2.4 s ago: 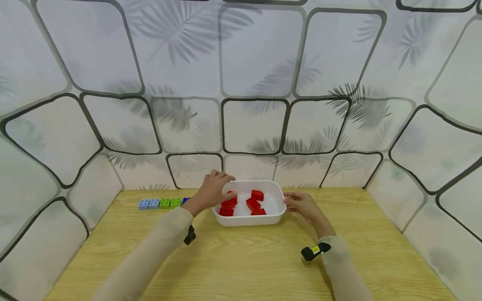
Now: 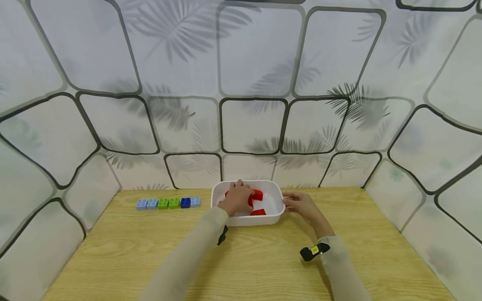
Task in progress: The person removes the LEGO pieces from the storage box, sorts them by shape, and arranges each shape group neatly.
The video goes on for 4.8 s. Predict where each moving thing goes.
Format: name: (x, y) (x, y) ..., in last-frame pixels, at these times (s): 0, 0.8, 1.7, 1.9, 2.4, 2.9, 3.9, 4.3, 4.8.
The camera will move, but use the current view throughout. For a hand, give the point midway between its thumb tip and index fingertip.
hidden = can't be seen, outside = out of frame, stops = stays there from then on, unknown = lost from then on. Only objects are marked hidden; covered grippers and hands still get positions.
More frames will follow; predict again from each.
red curved LEGO brick: (251, 201) (235, 194) (197, 201) (197, 208) (198, 214) (194, 216) stops
left hand: (253, 202) (238, 194) (198, 201) (197, 208) (198, 213) (194, 216) (194, 217) (193, 217) (193, 213)

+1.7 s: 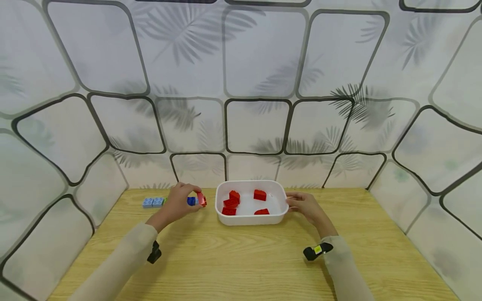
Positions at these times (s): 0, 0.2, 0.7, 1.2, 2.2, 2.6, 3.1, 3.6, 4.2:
red curved LEGO brick: (202, 199) (201, 206) (203, 212) stops
left hand: (202, 199) (202, 206) (203, 212) (199, 214) (199, 216) (197, 215) (198, 212) (205, 198) (231, 191)

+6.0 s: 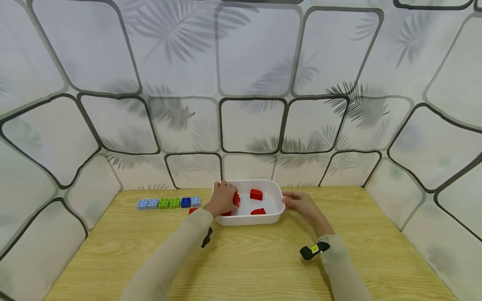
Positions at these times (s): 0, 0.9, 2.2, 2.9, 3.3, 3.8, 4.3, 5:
red curved LEGO brick: (236, 199) (226, 191) (178, 208) (179, 215) (178, 215) (180, 214) stops
left hand: (238, 200) (228, 191) (180, 208) (180, 214) stops

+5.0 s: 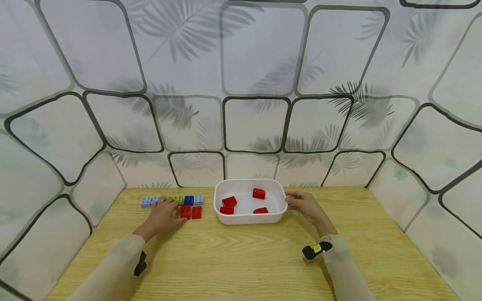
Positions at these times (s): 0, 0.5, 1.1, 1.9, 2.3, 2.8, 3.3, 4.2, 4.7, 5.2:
left hand: (185, 213) (186, 211) (198, 198) (229, 195) (231, 198) (229, 200) (234, 200) stops

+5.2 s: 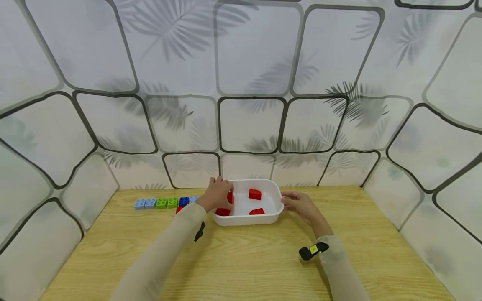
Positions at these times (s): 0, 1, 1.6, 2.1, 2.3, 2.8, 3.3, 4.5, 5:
red curved LEGO brick: (230, 197) (202, 191) (171, 207) (169, 214) (167, 217) (162, 220) (163, 219) (168, 215) (169, 215)
left hand: (233, 200) (203, 193) (171, 206) (168, 212) (166, 215) (159, 219) (160, 220) (166, 216) (167, 215)

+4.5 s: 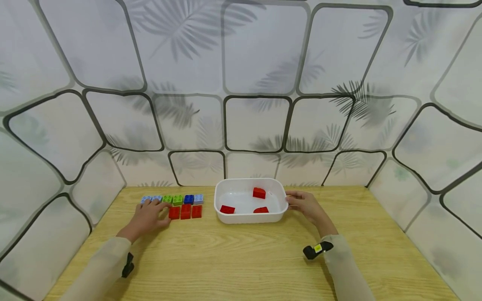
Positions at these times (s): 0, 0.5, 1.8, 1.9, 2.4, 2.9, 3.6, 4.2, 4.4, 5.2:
left hand: (172, 214) (172, 213) (196, 193) (201, 192) (228, 199) (231, 208) stops

